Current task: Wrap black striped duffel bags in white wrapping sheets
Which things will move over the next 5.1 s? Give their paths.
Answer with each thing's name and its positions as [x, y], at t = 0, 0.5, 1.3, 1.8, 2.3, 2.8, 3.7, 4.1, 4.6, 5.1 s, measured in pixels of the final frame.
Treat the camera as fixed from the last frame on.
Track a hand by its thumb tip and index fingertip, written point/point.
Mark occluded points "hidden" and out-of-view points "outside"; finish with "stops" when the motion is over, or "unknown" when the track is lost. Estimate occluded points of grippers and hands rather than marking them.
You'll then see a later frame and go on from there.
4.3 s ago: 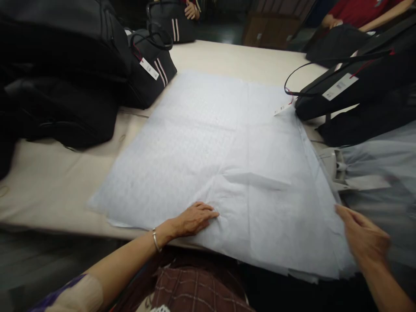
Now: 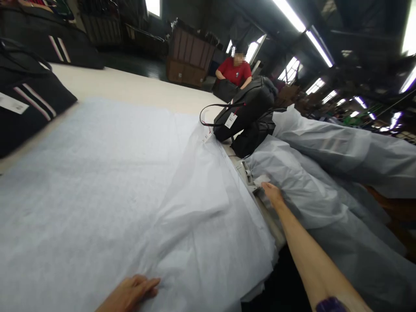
white wrapping sheet: hidden hidden [196, 185] [202, 188] [200, 184] [202, 187] [197, 176] [197, 176] [200, 167] [194, 169]

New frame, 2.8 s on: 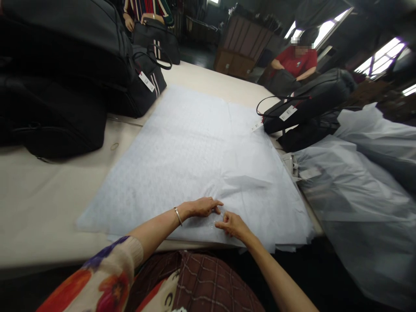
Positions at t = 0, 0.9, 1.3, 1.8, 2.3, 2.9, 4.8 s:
white wrapping sheet: [247, 165] [243, 156] [243, 156] [248, 148] [242, 149] [247, 149] [239, 154]
left hand: [209, 211]/[223, 206] [213, 212]/[224, 205] [230, 133]/[229, 132] [233, 122]/[230, 124] [223, 120]/[222, 119] [224, 125]/[226, 123] [220, 135]/[222, 132]
right hand: [216, 226]/[223, 225] [242, 153]/[239, 156] [229, 154]/[232, 148] [229, 149]/[233, 142] [220, 146]/[223, 138] [218, 147]/[220, 139] unknown

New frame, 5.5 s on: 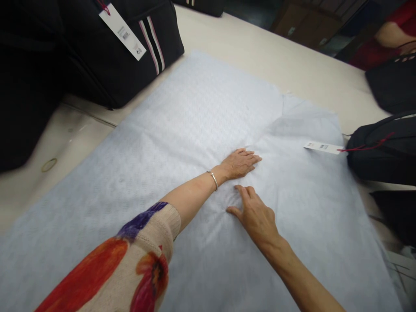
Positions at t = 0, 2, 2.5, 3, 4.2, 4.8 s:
white wrapping sheet: [289, 212] hidden [274, 194] [269, 181] [274, 177] [275, 180]
right hand: [232, 206]/[236, 188] outside [332, 226]/[325, 208] [246, 153]/[248, 150] [239, 164]/[244, 148] [255, 163]/[254, 154]

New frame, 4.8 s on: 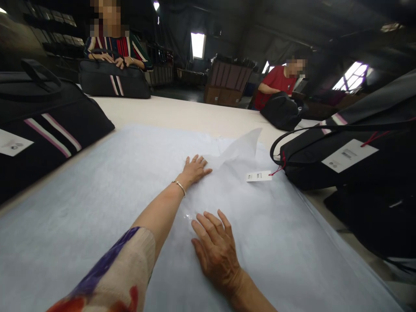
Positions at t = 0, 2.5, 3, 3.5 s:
white wrapping sheet: [247, 230] [235, 208] stops
left hand: [210, 169]/[208, 163] [200, 152]/[201, 143] [199, 151]/[203, 151] [198, 151]/[202, 152]
right hand: [198, 237]/[192, 224] [240, 181]/[240, 178] unknown

